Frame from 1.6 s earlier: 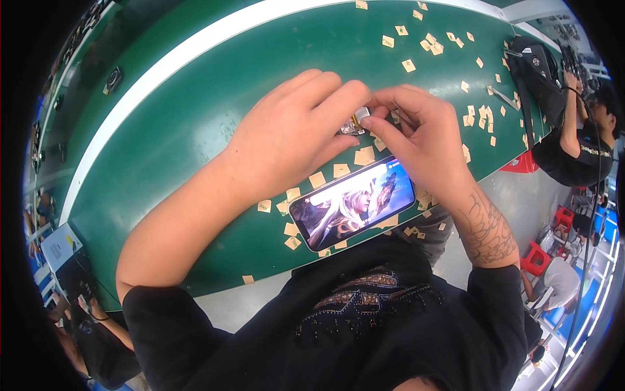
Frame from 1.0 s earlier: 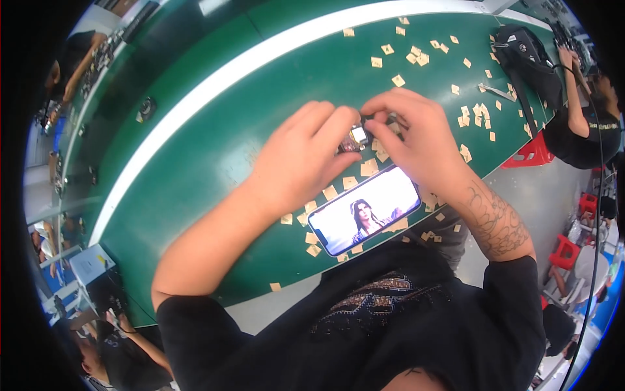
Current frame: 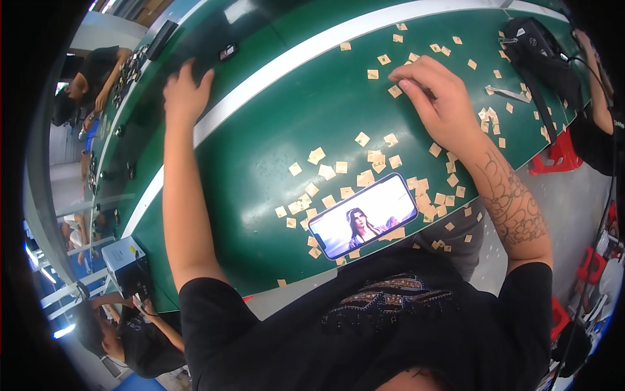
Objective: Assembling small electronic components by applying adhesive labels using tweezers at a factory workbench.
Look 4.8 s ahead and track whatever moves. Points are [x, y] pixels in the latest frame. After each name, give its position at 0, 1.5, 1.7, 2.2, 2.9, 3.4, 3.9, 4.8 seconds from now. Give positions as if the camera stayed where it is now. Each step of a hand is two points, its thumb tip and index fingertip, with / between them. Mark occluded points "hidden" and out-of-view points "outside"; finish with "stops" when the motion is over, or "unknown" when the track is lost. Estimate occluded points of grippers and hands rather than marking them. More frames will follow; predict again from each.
black electronic module with battery: hidden [287, 150] [283, 156] [306, 167] [314, 153] stops
metal tweezers: hidden [391, 102] [391, 100] [353, 145] [368, 142] [373, 129] [379, 116] [381, 122]
tan adhesive backing square: hidden hidden hidden hidden [346, 149] [352, 134] [357, 118] hidden
left hand: [208, 72]/[193, 59] [311, 114]/[321, 103] [289, 133]/[305, 116] [315, 174]/[332, 144] [338, 165]/[334, 132] [339, 165]/[330, 134] [339, 166]/[334, 127] [333, 162]/[336, 129]
right hand: [403, 80]/[397, 76] [392, 103]/[379, 97] [394, 104]/[380, 96] [370, 143]/[355, 134] [372, 147]/[363, 138] [371, 152]/[362, 147] [383, 119]/[375, 113] [393, 78]/[388, 76]

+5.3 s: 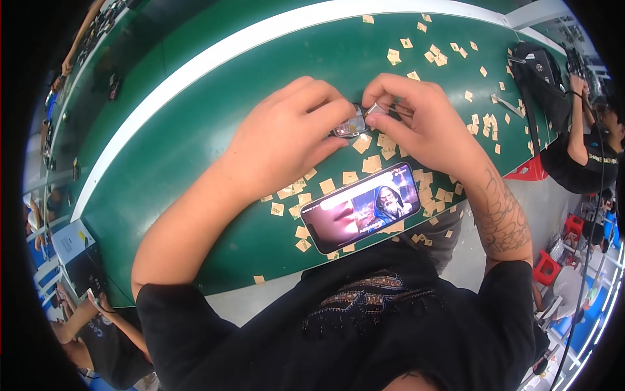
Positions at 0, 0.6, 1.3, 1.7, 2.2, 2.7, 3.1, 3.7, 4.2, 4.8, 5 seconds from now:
black electronic module with battery: [352, 122] [350, 121] [345, 126] [344, 126] [347, 125] [344, 121] [346, 121] [348, 124] [351, 124] [351, 122] [365, 120]
metal tweezers: [395, 109] [390, 108] [389, 111] [388, 115] [385, 117] [385, 123] [389, 122] [395, 121] hidden hidden hidden
left hand: [335, 142]/[347, 115] [333, 141]/[346, 122] [334, 139]/[343, 111] [335, 141]/[345, 111] [342, 137]/[348, 125] [337, 139]/[340, 102] [339, 137]/[340, 102] [341, 139]/[339, 104] [337, 144]/[346, 122] [332, 137]/[351, 115] [337, 137]/[357, 92]
right hand: [369, 121]/[371, 106] [366, 120]/[362, 107] [360, 120]/[354, 107] [363, 119]/[357, 107] [366, 116]/[359, 107] [363, 122]/[358, 114] [373, 125]/[365, 106] [379, 129]/[364, 106] [378, 130]/[367, 105] [387, 120]/[382, 95] [398, 107]/[396, 76]

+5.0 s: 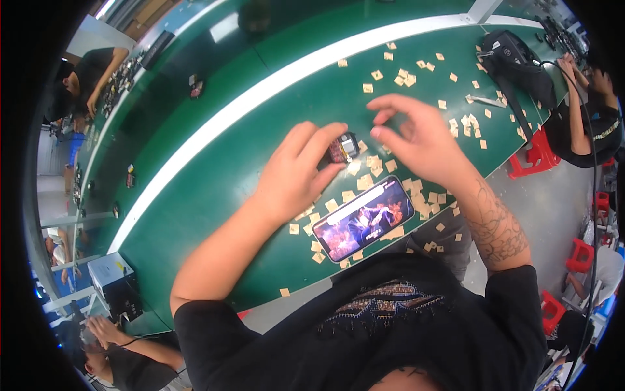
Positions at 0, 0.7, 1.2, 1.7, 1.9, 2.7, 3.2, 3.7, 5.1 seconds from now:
black electronic module with battery: [343, 148] [273, 38] [290, 28] stops
black electronic module with battery: [196, 87] [196, 87] [246, 94] [330, 115] [314, 123] [310, 126] [311, 130] [312, 130] [316, 135]
metal tweezers: hidden hidden hidden hidden [358, 118] [353, 116] hidden hidden [365, 104]
tan adhesive backing square: hidden hidden hidden hidden [325, 126] [327, 126] [366, 84] hidden hidden
left hand: [336, 166]/[341, 127] [268, 46]/[265, 40] [214, 81]/[210, 62] [331, 140]/[332, 87] [318, 143]/[316, 94] [320, 141]/[319, 98] [319, 145]/[318, 101] [318, 144]/[319, 100] [322, 149]/[324, 131]
right hand: [378, 132]/[371, 106] [373, 71]/[378, 64] [372, 74]/[366, 66] [380, 98]/[367, 88] [361, 122]/[356, 117] [348, 121]/[344, 116] [374, 83]/[379, 84] [382, 87]/[383, 88] [346, 126]/[337, 114]

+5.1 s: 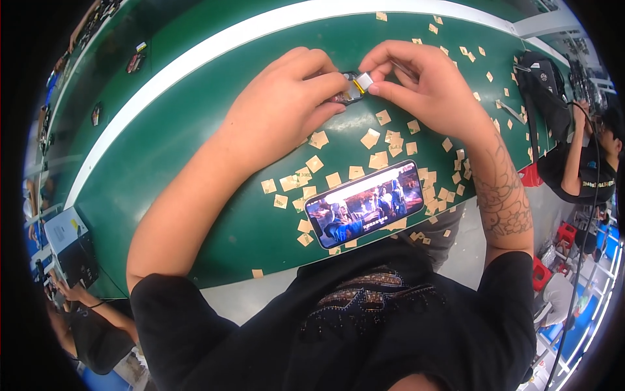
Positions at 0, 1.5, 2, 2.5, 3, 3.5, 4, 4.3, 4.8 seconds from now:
black electronic module with battery: [349, 89] [352, 87] [367, 53] outside outside outside hidden hidden hidden
black electronic module with battery: [136, 61] [136, 61] [136, 61] outside [255, 30] [345, 95] [342, 98] [340, 104] [347, 107]
metal tweezers: [402, 70] hidden [404, 59] [393, 72] [381, 86] [370, 100] [391, 71] [373, 71] [398, 86]
tan adhesive backing square: hidden hidden hidden hidden hidden [350, 105] [375, 65] [349, 65] [375, 77]
left hand: [332, 106]/[343, 86] [332, 110]/[348, 91] [324, 44]/[336, 26] [228, 18]/outside [259, 53]/[259, 2] [331, 119]/[353, 63] [332, 119]/[338, 81] [333, 125]/[340, 90] [329, 128]/[338, 101]
right hand: [370, 88]/[363, 70] [376, 76]/[377, 66] [365, 69]/[364, 52] [429, 70]/[421, 57] [417, 75]/[411, 64] [384, 101]/[384, 95] [392, 82]/[387, 71] [356, 90]/[350, 74] [369, 102]/[368, 89]

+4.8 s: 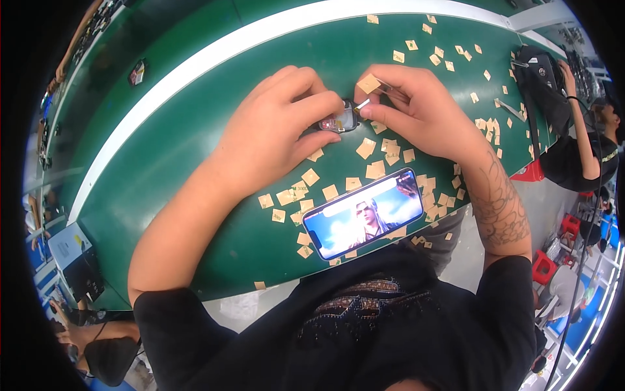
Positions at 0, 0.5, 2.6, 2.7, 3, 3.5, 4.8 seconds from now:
black electronic module with battery: [340, 118] [342, 117] [330, 118] [330, 118] [329, 118] [339, 115] [329, 100]
metal tweezers: [393, 92] [392, 104] [376, 107] [376, 108] [363, 108] [368, 85] [376, 85]
tan adhesive backing square: [368, 84] [366, 99] hidden hidden hidden hidden hidden
left hand: [324, 139]/[331, 112] [325, 138]/[334, 118] [320, 139]/[325, 105] [320, 139]/[325, 105] [319, 137]/[324, 105] [321, 136]/[322, 113] [322, 106]/[321, 97]
right hand: [364, 111]/[362, 97] [371, 115]/[362, 99] [352, 116]/[344, 104] [352, 116]/[344, 104] [353, 116]/[345, 107] [349, 112]/[353, 91] [340, 113]/[343, 102]

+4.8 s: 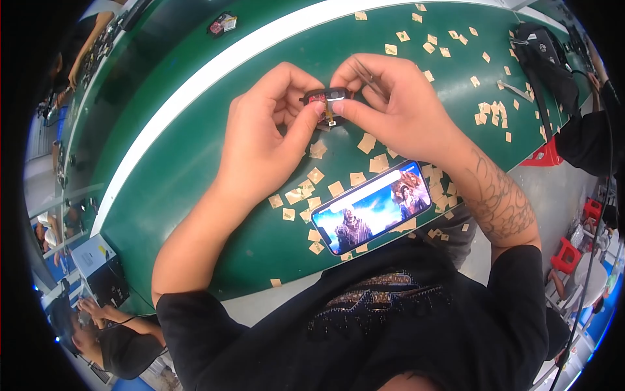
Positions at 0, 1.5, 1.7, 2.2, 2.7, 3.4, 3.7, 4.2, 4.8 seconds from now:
black electronic module with battery: [326, 99] outside outside outside outside hidden hidden hidden hidden
black electronic module with battery: [223, 24] [255, 7] [249, 5] [315, 109] [303, 115] [311, 114] [314, 118] [317, 115] [319, 115]
metal tweezers: [369, 78] [369, 51] [365, 67] [354, 109] [356, 99] [365, 98] [368, 98] [375, 94] hidden
left hand: [320, 105]/[317, 97] [250, 30]/outside [244, 20]/outside [319, 130]/[324, 71] [324, 126]/[328, 72] [324, 133]/[324, 91] [323, 136]/[326, 108] [321, 137]/[329, 116] [322, 139]/[330, 115]
right hand: [337, 110]/[339, 99] [370, 54]/[357, 49] [369, 46]/[356, 39] [367, 114]/[359, 108] [362, 105]/[355, 95] [354, 111]/[368, 96] [358, 109]/[358, 96] [356, 100]/[351, 96] [369, 105]/[359, 93]

